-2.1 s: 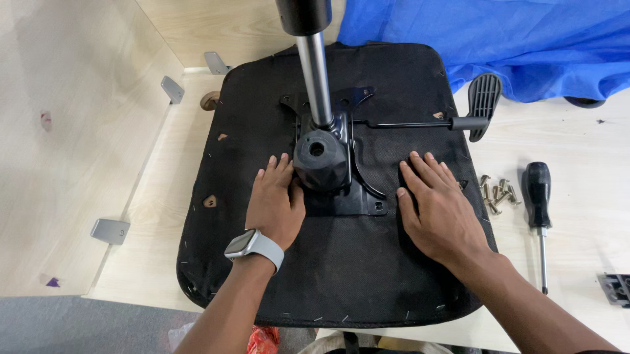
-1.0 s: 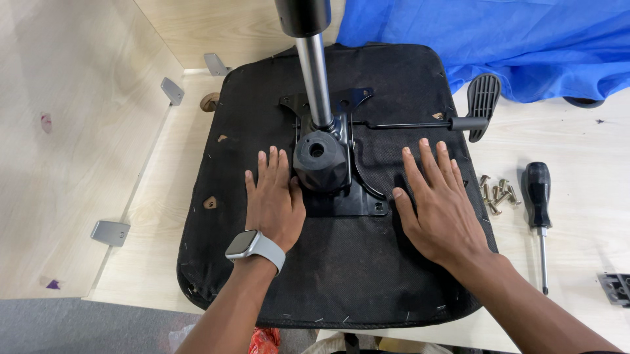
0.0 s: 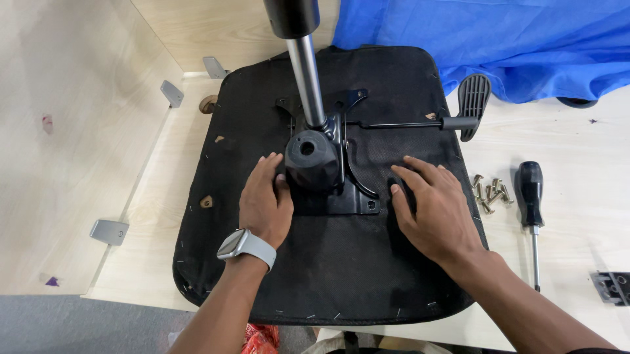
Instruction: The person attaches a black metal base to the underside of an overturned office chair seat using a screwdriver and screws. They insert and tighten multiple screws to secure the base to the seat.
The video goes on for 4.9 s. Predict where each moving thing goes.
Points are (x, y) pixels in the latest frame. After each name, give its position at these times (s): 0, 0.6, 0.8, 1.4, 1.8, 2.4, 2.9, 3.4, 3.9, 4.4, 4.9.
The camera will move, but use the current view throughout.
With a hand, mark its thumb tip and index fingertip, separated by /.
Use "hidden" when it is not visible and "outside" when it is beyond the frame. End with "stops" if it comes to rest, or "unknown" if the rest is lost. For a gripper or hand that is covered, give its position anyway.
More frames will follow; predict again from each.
black-handled screwdriver: (532, 209) (532, 209) (532, 209) (532, 209) (532, 209) (532, 209) (532, 209) (532, 209) (527, 210) (539, 158) (567, 72)
silver screw: hidden hidden hidden (488, 186) (490, 183) (449, 174) (433, 173) (415, 168) (404, 158) (409, 155) (418, 146)
left hand: (281, 175)/(279, 155) (283, 172)/(275, 173) (314, 181)/(304, 169) (419, 202)/(433, 197) (432, 200)/(445, 198) (454, 184)/(448, 177) (426, 182)/(433, 173) (417, 175)/(416, 166) (410, 167)/(406, 162) (416, 164)/(415, 160) (423, 149)/(422, 142)
right hand: (396, 190)/(398, 168) (456, 166)/(456, 157) (486, 174)/(483, 161) (495, 205)/(495, 199) (493, 184)/(490, 179) (459, 175)/(456, 164) (445, 182)/(439, 165) (499, 182)/(527, 153) (504, 185)/(519, 200) (522, 139)/(540, 114) (561, 55)/(595, 13)

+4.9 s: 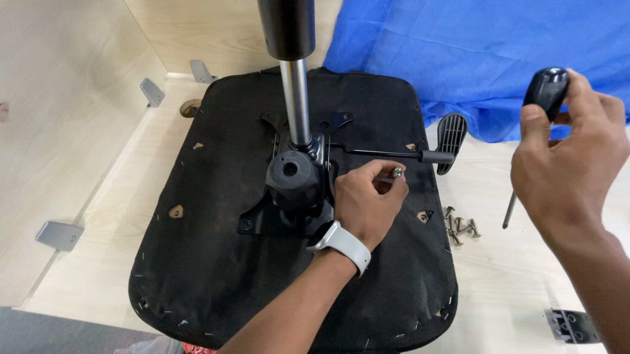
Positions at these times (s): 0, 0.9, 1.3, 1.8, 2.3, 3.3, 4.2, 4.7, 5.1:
black-handled screwdriver: (534, 123) (508, 44) (477, 20) outside (390, 23) (360, 40) (317, 23) (298, 7) (323, 16)
silver screw: (398, 173) (404, 137) (401, 119) (382, 82) (375, 79) (371, 74) (353, 75) (346, 71) (342, 91)
left hand: (402, 176)/(402, 169) (403, 140)/(406, 127) (398, 121)/(398, 108) (382, 84)/(380, 75) (373, 87)/(353, 65) (350, 93)/(344, 88) (328, 93)/(313, 90) (349, 78)/(353, 69) (346, 100)/(344, 87)
right hand: (531, 104)/(562, 71) (547, 63)/(552, 49) (528, 40)/(535, 32) (484, 21)/(476, 17) (389, 68)/(401, 53) (376, 71)/(387, 61) (357, 71)/(364, 62) (349, 70)/(356, 62) (388, 39)/(386, 40)

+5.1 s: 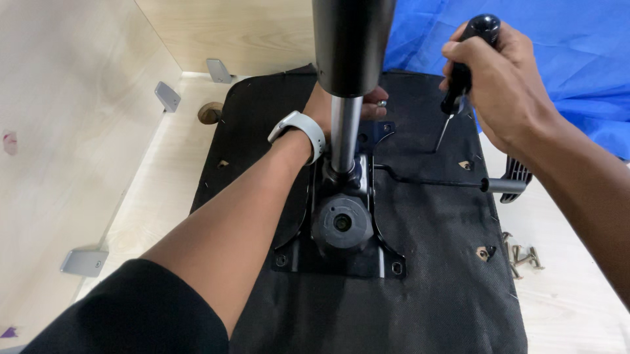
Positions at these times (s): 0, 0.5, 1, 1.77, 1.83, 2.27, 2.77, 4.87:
black-handled screwdriver: (460, 84) (447, 64) (429, 64) (420, 57) (420, 57) (415, 53) (414, 51) (410, 54)
silver screw: (381, 103) (371, 117) (385, 118) (384, 117) (384, 116) (384, 118) (385, 116) (385, 121)
left hand: (386, 115)/(384, 98) (370, 120)/(375, 96) (381, 125)/(386, 99) (380, 121)/(387, 105) (378, 121)/(385, 107) stops
right hand: (452, 47)/(447, 48) (454, 50)/(458, 28) (444, 49)/(451, 32) (439, 34)/(444, 39) (438, 34)/(443, 38) (434, 21)/(434, 30) (437, 19)/(434, 17) (437, 19)/(430, 12)

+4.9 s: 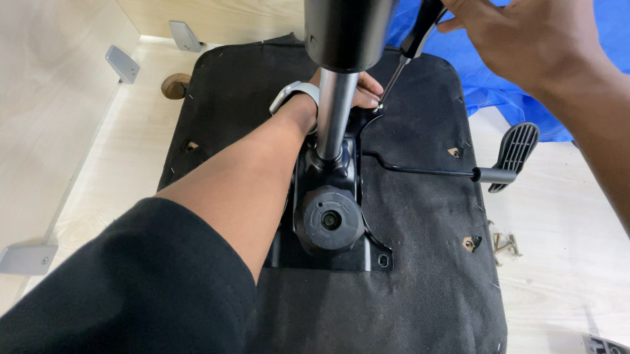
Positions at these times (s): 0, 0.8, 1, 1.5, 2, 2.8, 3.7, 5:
silver screw: (380, 106) (378, 106) (380, 106) (380, 103) (379, 106) (382, 119) stops
left hand: (374, 104)/(377, 93) (375, 105)/(380, 92) (375, 107)/(380, 94) (380, 110)/(380, 97) (365, 103)/(371, 90) (337, 125)/(328, 115) (336, 126)/(328, 118) (338, 129)/(333, 120)
right hand: outside outside/(473, 23) (487, 17)/(478, 29) outside outside outside outside (459, 5)/outside

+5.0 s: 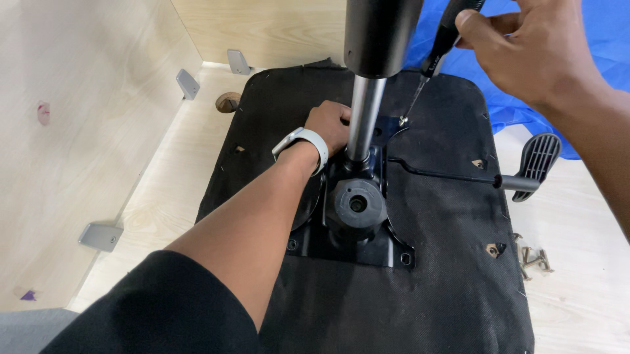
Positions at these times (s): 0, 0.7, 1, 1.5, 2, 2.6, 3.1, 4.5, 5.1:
left hand: (365, 131)/(361, 125) (365, 133)/(360, 125) (365, 133)/(360, 128) (364, 133)/(358, 126) (365, 133)/(358, 126) (362, 132)/(357, 127) (363, 132)/(359, 131) (356, 129)/(358, 127) (352, 130)/(352, 144)
right hand: (465, 22)/outside (465, 16)/(472, 3) (472, 9)/(474, 19) (473, 17)/(473, 18) (469, 20)/(472, 18) (468, 18)/(474, 13) (462, 12)/(463, 10) (467, 19)/outside (474, 29)/outside

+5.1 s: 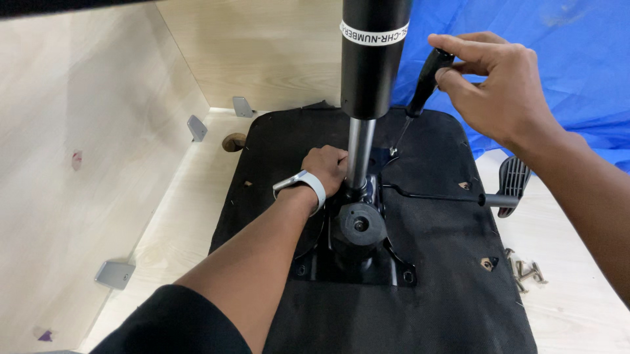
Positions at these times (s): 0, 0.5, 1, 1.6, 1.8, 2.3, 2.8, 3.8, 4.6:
left hand: (349, 157)/(349, 170) (351, 157)/(350, 171) (352, 157)/(347, 176) (346, 164)/(346, 175) (346, 163)/(344, 172) (345, 165)/(339, 175) (348, 167)/(338, 178) (337, 172)/(341, 172) (335, 178)/(344, 170)
right hand: (443, 71)/(431, 37) (428, 78)/(420, 47) (432, 68)/(419, 40) (438, 74)/(419, 47) (432, 77)/(419, 52) (449, 65)/(438, 38) (440, 69)/(433, 41) (448, 69)/(435, 44) (435, 73)/(424, 48)

